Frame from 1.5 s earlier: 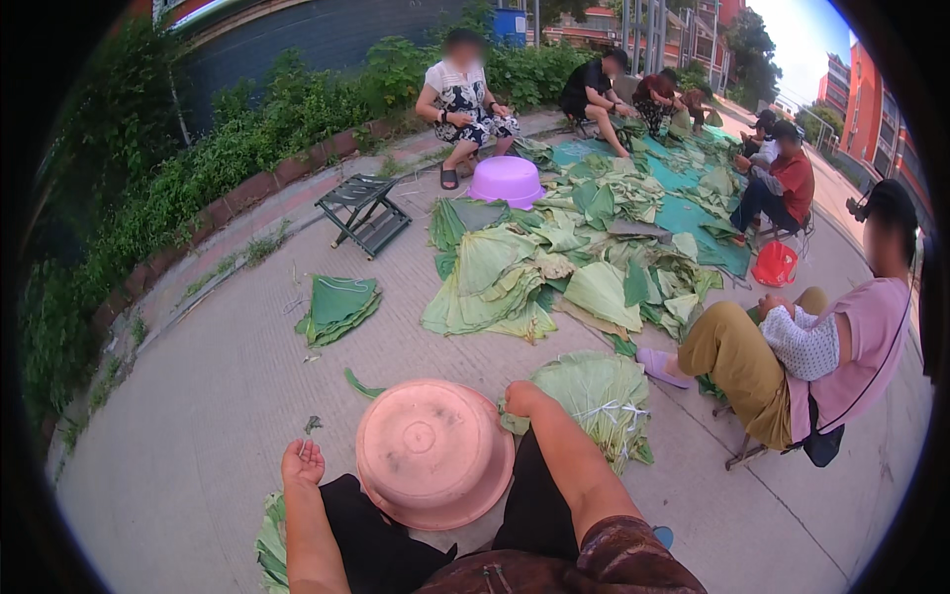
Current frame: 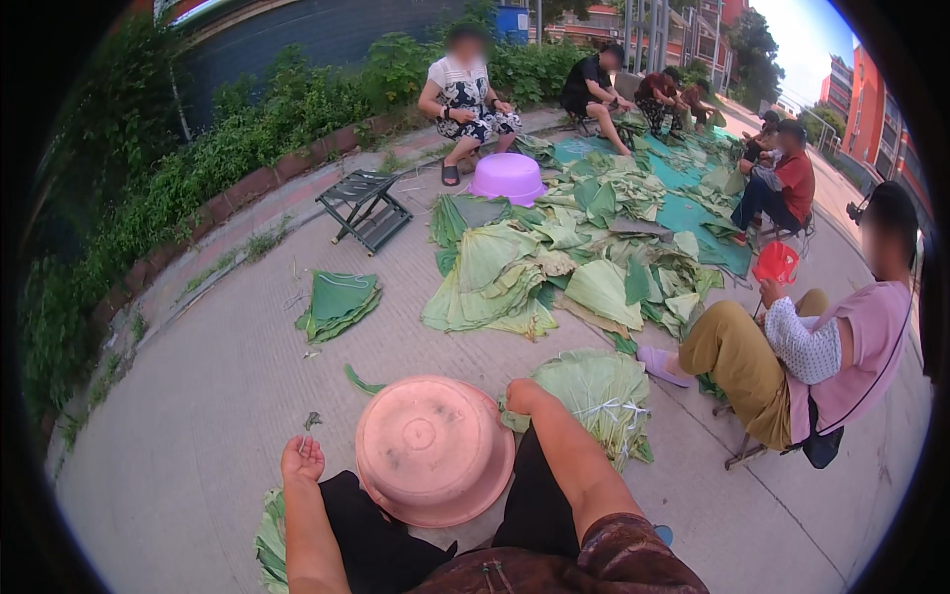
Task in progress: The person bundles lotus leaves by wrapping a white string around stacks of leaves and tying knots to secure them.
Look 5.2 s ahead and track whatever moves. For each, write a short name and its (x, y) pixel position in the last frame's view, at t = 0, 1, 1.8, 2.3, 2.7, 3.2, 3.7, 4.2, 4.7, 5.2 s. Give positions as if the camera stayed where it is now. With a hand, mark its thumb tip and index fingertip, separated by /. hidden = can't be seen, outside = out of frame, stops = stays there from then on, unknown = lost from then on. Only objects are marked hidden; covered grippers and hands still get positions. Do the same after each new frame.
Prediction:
left hand: (297, 431)/(302, 431) (298, 430)/(302, 431) (297, 431)/(302, 431) (297, 431)/(301, 432) (297, 431)/(302, 432) (296, 430)/(303, 430) (274, 428)/(288, 426) (270, 433)/(286, 428) (265, 437)/(281, 435) (249, 474)/(259, 470)

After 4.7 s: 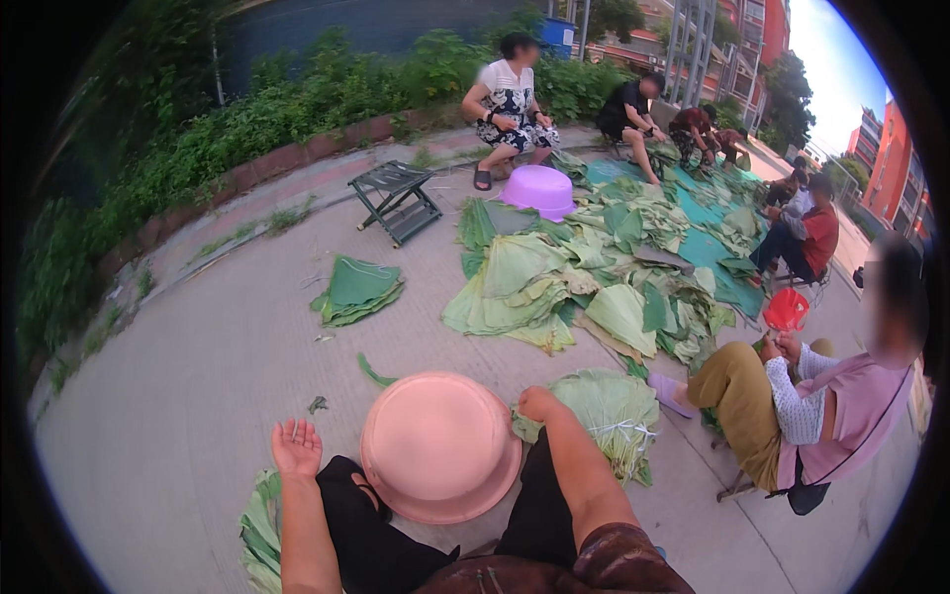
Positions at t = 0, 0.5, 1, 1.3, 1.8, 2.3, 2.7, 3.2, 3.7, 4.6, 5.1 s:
white string: hidden hidden (371, 545) (371, 545) (371, 545) (376, 539) (371, 543) (314, 545) (262, 495) (492, 431) (480, 437)
left hand: (276, 419)/(291, 418) (251, 454)/(261, 451) (336, 571)/(340, 573) (350, 564)/(354, 565) (378, 555)/(378, 552) (399, 552)/(397, 547) (393, 555)/(397, 551) (287, 534)/(285, 527) (230, 439)/(227, 416) (485, 425)/(482, 416) (493, 441)/(494, 436)
right hand: (520, 407)/(520, 404) (528, 408)/(528, 405) (547, 398)/(546, 397) (540, 400)/(542, 399) (540, 406)/(544, 406) (541, 410)/(545, 409) (529, 406)/(533, 406) (522, 405)/(523, 402) (528, 400)/(527, 396) (486, 430)/(482, 425) (501, 417)/(493, 415)

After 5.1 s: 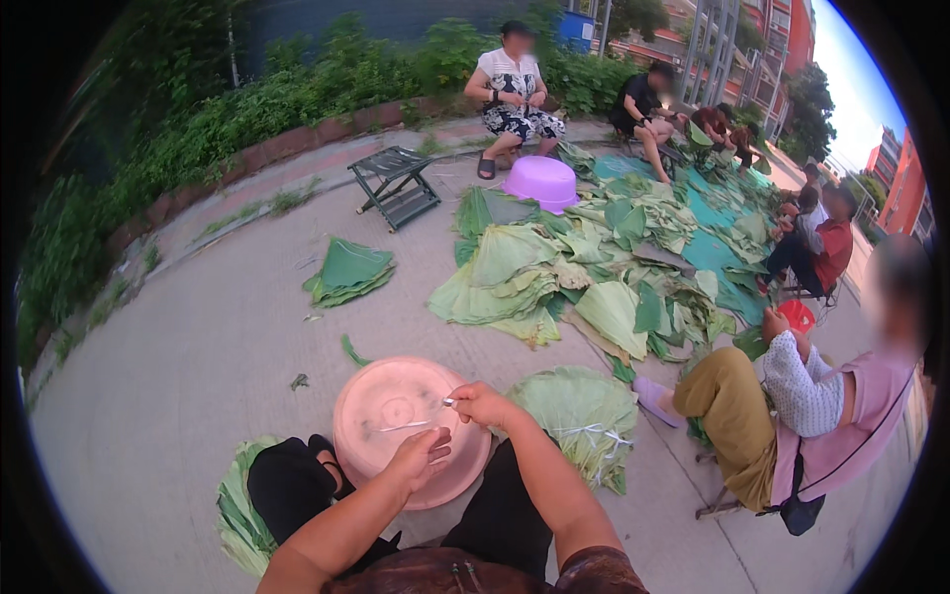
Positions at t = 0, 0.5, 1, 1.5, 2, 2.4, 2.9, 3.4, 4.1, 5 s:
white string: (427, 420) (411, 395) (384, 405) (361, 410) (347, 471) (361, 483) (358, 483) (376, 496) (384, 431) (377, 478)
left hand: (440, 425)/(446, 420) (345, 384)/(344, 375) (278, 402)/(277, 393) (224, 412)/(210, 409) (318, 413)/(324, 402) (343, 421)/(353, 419) (340, 418)/(350, 414) (343, 423)/(359, 415) (365, 438)/(370, 445) (372, 462)/(373, 459)
right hand: (454, 402)/(447, 400) (474, 402)/(474, 405) (490, 389)/(493, 393) (494, 379)/(493, 379) (476, 371)/(472, 366) outside outside (386, 487)/(380, 467) (396, 424)/(390, 403) (388, 460)/(389, 469)

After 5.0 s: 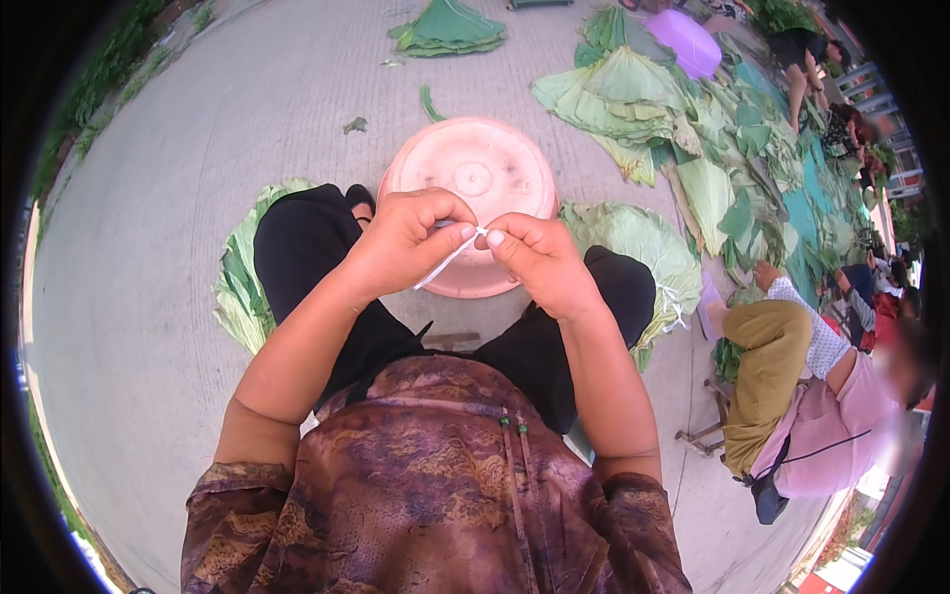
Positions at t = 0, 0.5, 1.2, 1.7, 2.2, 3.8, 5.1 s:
white string: (457, 251) (504, 211) (441, 238) (440, 231) (451, 237) (453, 271) (462, 256)
left hand: (469, 227)/(469, 223) (465, 227)/(467, 223) (448, 207)/(452, 209) (448, 217)/(442, 212) (452, 218)/(451, 210) (453, 263)/(456, 257) (468, 229)/(474, 236)
right hand: (492, 230)/(485, 243) (493, 236)/(489, 243) (459, 230)/(460, 227) (455, 236)/(449, 232) (460, 238)/(458, 233) (476, 264)/(469, 246) (486, 240)/(492, 233)

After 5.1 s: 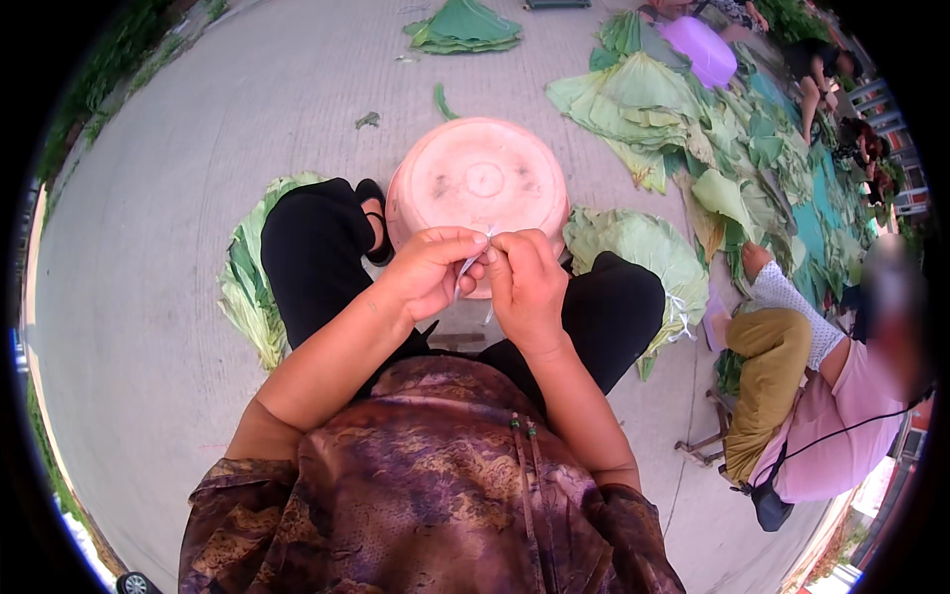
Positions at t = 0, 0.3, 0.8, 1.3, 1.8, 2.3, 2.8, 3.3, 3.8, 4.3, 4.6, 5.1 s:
white string: (472, 261) (487, 270) (474, 267) (485, 280) (493, 280) (473, 282) (485, 202) (458, 233) (462, 224) (446, 236) (440, 238) (437, 244)
left hand: (479, 235)/(486, 242) (496, 236)/(501, 238) (489, 231)/(494, 236) (489, 247)/(492, 247) (501, 242)/(504, 253) (495, 230)/(499, 235) (483, 208)/(488, 216) (464, 191)/(475, 197) (459, 174)/(471, 177) (440, 156)/(452, 161) (430, 151)/(439, 154) (421, 153)/(430, 156)
right hand: (498, 247)/(504, 240) (510, 243)/(513, 238) (502, 246)/(502, 244) (503, 248)/(505, 245) (511, 242)/(513, 240) (487, 258)/(489, 228) (443, 290)/(445, 282) (481, 240)/(465, 231) (468, 257)/(465, 271) (449, 274)/(447, 276) stops

